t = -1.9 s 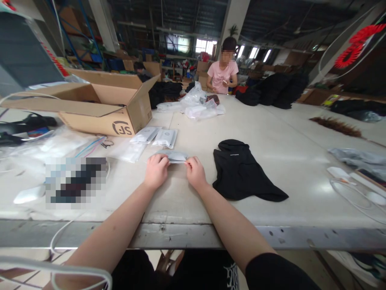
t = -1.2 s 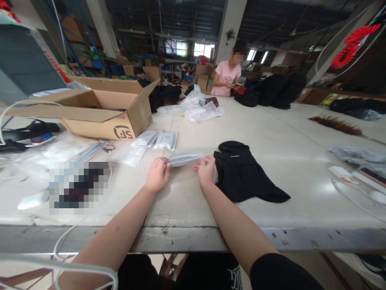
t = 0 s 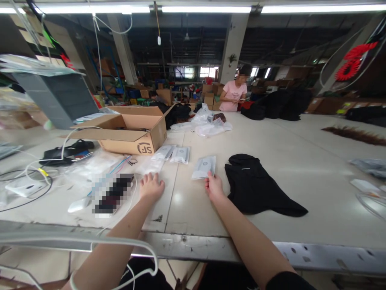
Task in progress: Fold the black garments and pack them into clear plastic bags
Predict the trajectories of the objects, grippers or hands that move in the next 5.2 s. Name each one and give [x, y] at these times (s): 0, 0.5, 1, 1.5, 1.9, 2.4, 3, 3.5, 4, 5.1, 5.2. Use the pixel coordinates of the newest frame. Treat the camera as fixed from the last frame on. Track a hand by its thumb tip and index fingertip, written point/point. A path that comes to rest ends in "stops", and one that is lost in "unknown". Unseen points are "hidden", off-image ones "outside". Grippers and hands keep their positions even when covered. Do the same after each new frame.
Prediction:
clear plastic bag with folded garment: [204, 167] [200, 159] stops
black balaclava: [258, 188] [258, 188] [256, 185] [250, 187] [182, 217] [196, 190] [190, 187] [189, 196] [190, 198] [189, 201] [189, 202]
left hand: [161, 181]/[158, 175] [161, 180]/[158, 176] [161, 180]/[158, 176] [161, 180]/[158, 176] [160, 180]/[158, 175] [151, 176]/[150, 173] [164, 200]/[165, 196] [166, 211]/[168, 197] [161, 208]/[167, 195] [156, 198]/[157, 182] [153, 195]/[153, 183]
right hand: [208, 171]/[209, 175] [206, 166]/[208, 163] [227, 182]/[231, 179] [238, 172]/[238, 175] [202, 183]/[200, 176] [219, 191]/[222, 187] [226, 201]/[223, 198] [223, 208]/[221, 198] [226, 209]/[224, 196] [230, 198]/[231, 194] [235, 195]/[237, 194]

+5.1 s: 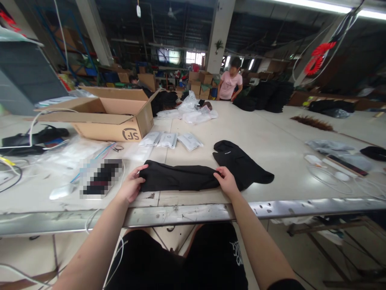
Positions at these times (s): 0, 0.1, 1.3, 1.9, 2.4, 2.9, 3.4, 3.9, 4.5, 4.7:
black balaclava: [179, 177] [179, 178] [193, 167] [190, 166] [179, 169] [179, 169] [184, 168] [182, 166] [185, 166] [177, 166]
left hand: [146, 178]/[146, 165] [144, 176]/[142, 166] [170, 169]/[170, 164] [171, 162]/[172, 160] [171, 162]/[168, 159] [175, 166]/[174, 155] [182, 174]/[183, 164] [180, 176]/[181, 165] [179, 172]/[179, 166] [178, 172]/[179, 167]
right hand: [214, 174]/[215, 171] [219, 171]/[220, 171] [221, 165]/[224, 163] [212, 145]/[214, 140] [186, 163]/[187, 157] [180, 170]/[185, 161] [193, 161]/[199, 166] [181, 165]/[186, 156] [197, 156]/[197, 152] [180, 169]/[179, 154]

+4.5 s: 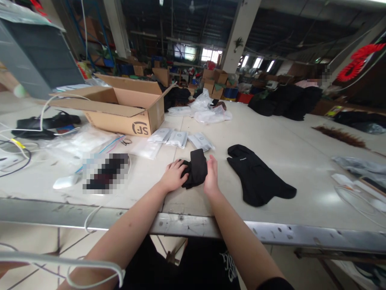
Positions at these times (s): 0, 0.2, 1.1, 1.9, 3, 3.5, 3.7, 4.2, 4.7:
black balaclava: [195, 169] [186, 169] [180, 172] [187, 173] [195, 174] [195, 169] [193, 168] [202, 167] [203, 165]
left hand: [187, 175]/[188, 168] [186, 175]/[187, 169] [178, 160]/[179, 162] [189, 172]/[186, 159] [195, 188]/[195, 160] [193, 172]/[193, 166] [192, 171]/[192, 165] [165, 161]/[160, 155] [161, 163]/[158, 166]
right hand: [210, 160]/[210, 155] [190, 173]/[190, 156] [175, 190]/[174, 172] [186, 175]/[191, 158] [196, 161]/[195, 159] [204, 157]/[199, 159] [200, 158]/[195, 158] [205, 160]/[201, 160] [208, 158]/[201, 159]

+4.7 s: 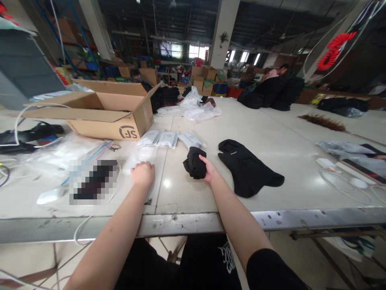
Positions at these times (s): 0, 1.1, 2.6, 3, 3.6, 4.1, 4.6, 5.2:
black balaclava: [195, 164] [188, 181] [189, 178] [186, 178] [186, 172] [183, 171] [187, 164] [185, 165]
clear plastic bag: [140, 160] [172, 164] [179, 157] [178, 158] [182, 153] [178, 152] [185, 150] [183, 154]
left hand: [152, 166]/[150, 169] [175, 179]/[181, 179] [171, 164]/[172, 164] [178, 168]/[179, 165] [177, 168]/[181, 163] [175, 167]/[178, 161] [172, 166]/[173, 164] [175, 168]/[175, 168]
right hand: [199, 156]/[192, 158] [188, 173]/[184, 171] [185, 170]/[182, 165] [184, 166]/[184, 161] [186, 162]/[187, 160] [186, 166]/[182, 163] [190, 165]/[189, 158] [183, 163]/[184, 158]

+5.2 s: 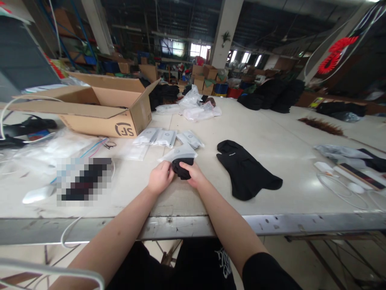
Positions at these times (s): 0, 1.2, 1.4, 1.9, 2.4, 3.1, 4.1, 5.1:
black balaclava: [182, 165] [189, 162] [188, 163] [176, 161] hidden hidden [180, 159] [175, 162]
clear plastic bag: [180, 154] [188, 156] [187, 154] [174, 156] [182, 155] [184, 155] [179, 152] [174, 158]
left hand: [171, 168]/[172, 169] [183, 176]/[185, 172] [184, 176]/[183, 167] [168, 169]/[170, 164] [176, 175]/[178, 175] [176, 173]/[179, 169] [178, 172]/[176, 155] [162, 168]/[170, 157]
right hand: [180, 163]/[181, 158] [189, 159]/[193, 154] [187, 161]/[190, 155] [176, 168]/[176, 165] [182, 165]/[185, 160] [184, 162]/[186, 158] [175, 167]/[176, 159] [183, 166]/[180, 162]

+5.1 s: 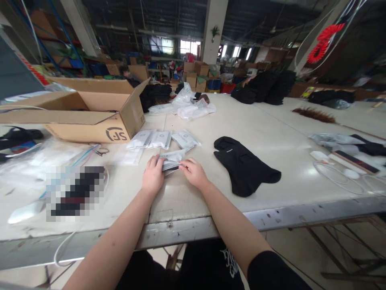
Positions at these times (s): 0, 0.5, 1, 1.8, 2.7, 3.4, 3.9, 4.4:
clear plastic bag: [171, 160] [172, 161] [168, 163] [169, 163] [168, 161] [171, 160] [177, 159] [179, 159]
left hand: [160, 171]/[166, 159] [160, 173]/[165, 159] [159, 170]/[160, 162] [164, 173]/[167, 160] [175, 173]/[176, 172] [162, 165]/[164, 165] [154, 164]/[156, 166] [159, 164]/[162, 166]
right hand: [180, 167]/[177, 164] [184, 169]/[177, 168] [181, 171]/[177, 172] [178, 174]/[177, 175] [178, 172]/[178, 174] [187, 161]/[187, 164] [198, 156]/[198, 158] [201, 152]/[201, 154]

